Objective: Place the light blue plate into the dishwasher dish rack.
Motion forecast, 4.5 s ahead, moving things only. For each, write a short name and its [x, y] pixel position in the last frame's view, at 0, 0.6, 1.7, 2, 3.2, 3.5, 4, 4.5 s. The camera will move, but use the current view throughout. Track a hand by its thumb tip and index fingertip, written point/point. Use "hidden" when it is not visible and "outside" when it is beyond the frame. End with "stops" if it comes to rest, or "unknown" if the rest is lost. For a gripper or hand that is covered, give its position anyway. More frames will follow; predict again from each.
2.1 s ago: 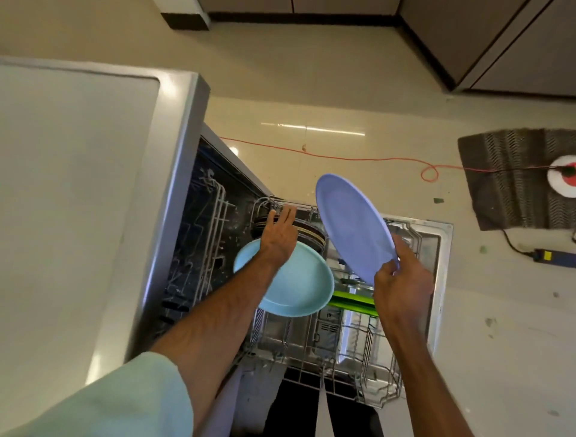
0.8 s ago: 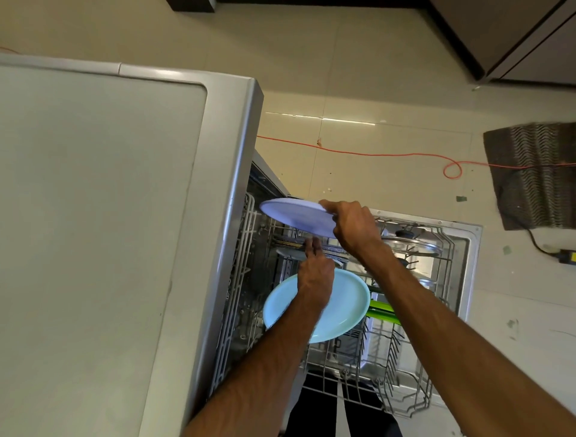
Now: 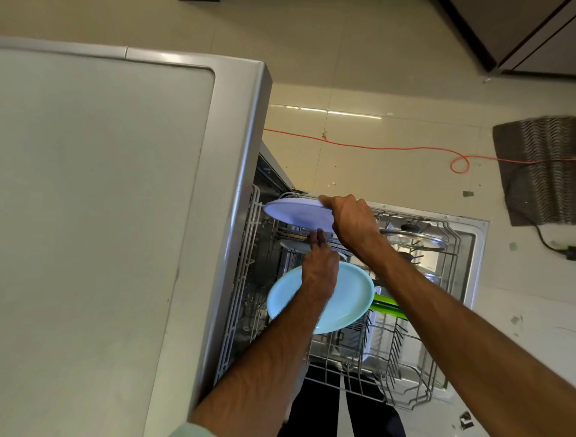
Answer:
lavender plate: [304, 214] [306, 229] [324, 243] [324, 243] [319, 234] [319, 232] [318, 232] [311, 232]
light blue plate: [322, 297] [322, 297] [395, 303] [422, 271] [330, 208] [324, 195] [317, 195] [307, 204]
left hand: [325, 265]/[327, 252] [327, 260]/[327, 246] [326, 276]/[327, 252] [316, 285]/[325, 254] [325, 245]/[319, 263] stops
right hand: [338, 218]/[324, 193] [335, 235]/[327, 223] [423, 275]/[413, 264] [471, 253]/[463, 234] [360, 198]/[350, 186] [358, 191]/[345, 176] [355, 188]/[339, 173] [336, 207]/[316, 189]

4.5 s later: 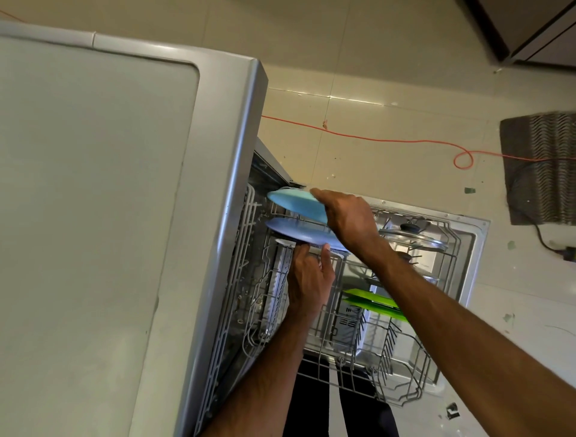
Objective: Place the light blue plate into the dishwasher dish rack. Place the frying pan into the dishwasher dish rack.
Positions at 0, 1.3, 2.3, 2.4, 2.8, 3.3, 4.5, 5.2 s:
light blue plate: [305, 204] [315, 233] stops
left hand: [326, 245]/[319, 267] [329, 274]/[327, 277] outside outside unknown
right hand: [335, 208]/[315, 189] [352, 269]/[344, 257] outside outside unknown

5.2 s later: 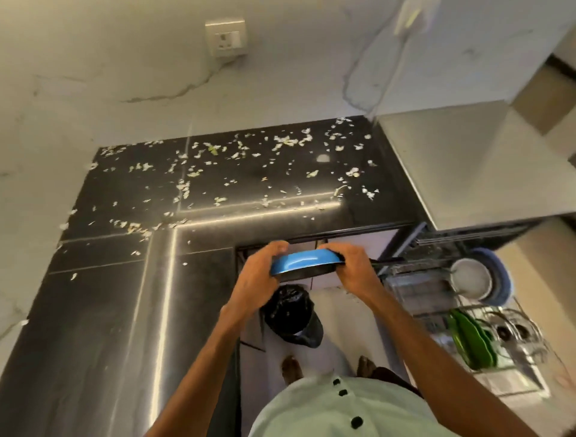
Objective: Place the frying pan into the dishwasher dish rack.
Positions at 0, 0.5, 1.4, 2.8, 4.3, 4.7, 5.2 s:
blue frying pan with black interior: [306, 265] [417, 267] [474, 271] [425, 273] [425, 276] stops
left hand: [280, 278]/[285, 250] [403, 270]/[408, 255] [464, 276]/[469, 258] [430, 280]/[428, 266] [437, 280]/[432, 265] [436, 277]/[432, 265] [433, 278]/[433, 268]
right hand: [329, 264]/[319, 252] [463, 263]/[463, 271] [496, 267]/[490, 264] [439, 272]/[434, 272] [438, 272]/[436, 274] [441, 270]/[439, 274] [436, 271]/[436, 270]

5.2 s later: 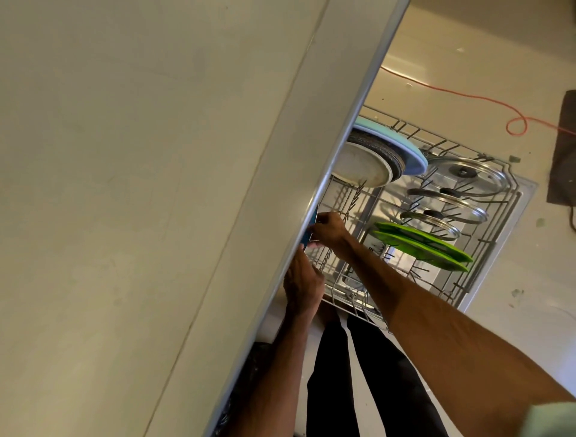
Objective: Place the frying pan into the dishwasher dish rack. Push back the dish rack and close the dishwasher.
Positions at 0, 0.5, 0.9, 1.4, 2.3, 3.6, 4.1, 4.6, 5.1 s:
lower wire dish rack: [385, 222] [385, 222] [385, 222] [385, 222] [385, 222] [385, 222] [352, 208] [294, 182] [258, 164]
left hand: [314, 265]/[302, 242] [325, 274]/[313, 252] [323, 274]/[317, 252] [345, 291]/[347, 272] [475, 288]/[471, 281] [457, 288]/[468, 292] [413, 277]/[425, 273] [348, 249]/[354, 248] [320, 187]/[319, 187]
right hand: [310, 229]/[307, 228] [337, 226]/[339, 230] [338, 240]/[339, 234] [381, 280]/[375, 277] [512, 277]/[507, 280] [484, 232]/[479, 232] [471, 230]/[469, 220] [405, 198]/[405, 201] [343, 173]/[337, 171]

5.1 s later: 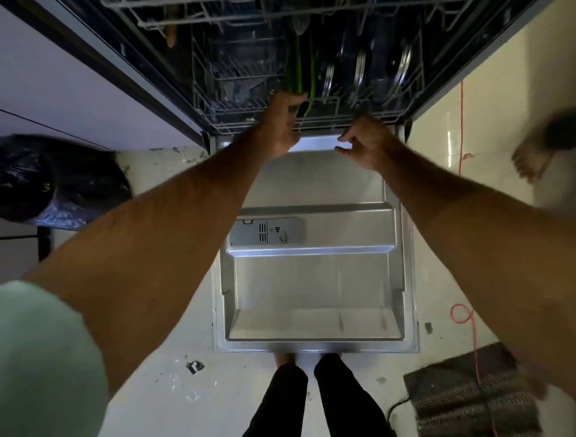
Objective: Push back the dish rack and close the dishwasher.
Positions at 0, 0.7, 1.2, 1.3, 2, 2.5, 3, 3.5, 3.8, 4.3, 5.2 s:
dishwasher door: [315, 241] [315, 241] [315, 241] [315, 241] [312, 231] [313, 251] [315, 229] [308, 74] [290, 48] [324, 18] [324, 18]
left hand: [315, 97]/[315, 109] [288, 208]/[293, 207] [309, 360]/[314, 362] [303, 368]/[313, 374] [260, 350]/[276, 344] [225, 398]/[261, 385] [102, 431]/[203, 389] unknown
right hand: [343, 138]/[342, 126] [332, 213]/[331, 193] [356, 375]/[348, 370] [357, 390]/[347, 385] [356, 342]/[343, 329] [389, 399]/[358, 379] [481, 426]/[415, 377] unknown

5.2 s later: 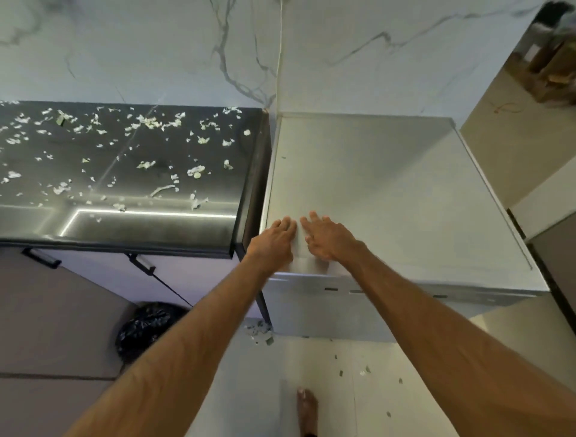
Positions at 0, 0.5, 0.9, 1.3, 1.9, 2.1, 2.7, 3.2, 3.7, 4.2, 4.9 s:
left hand: [285, 245]/[292, 218] [280, 229]/[290, 219] [239, 101]/[246, 83] [242, 30]/outside [238, 34]/outside [237, 35]/outside [234, 18]/outside outside [247, 99]/[250, 98] [276, 203]/[273, 196] [285, 309]/[291, 250]
right hand: [309, 238]/[304, 217] [307, 226]/[305, 199] [293, 128]/[304, 102] [298, 55]/[305, 13] [292, 35]/[294, 21] [291, 39]/[295, 31] [301, 30]/[302, 21] [316, 36]/[315, 29] [314, 113]/[314, 107] [343, 235]/[340, 235] [317, 328]/[333, 257]

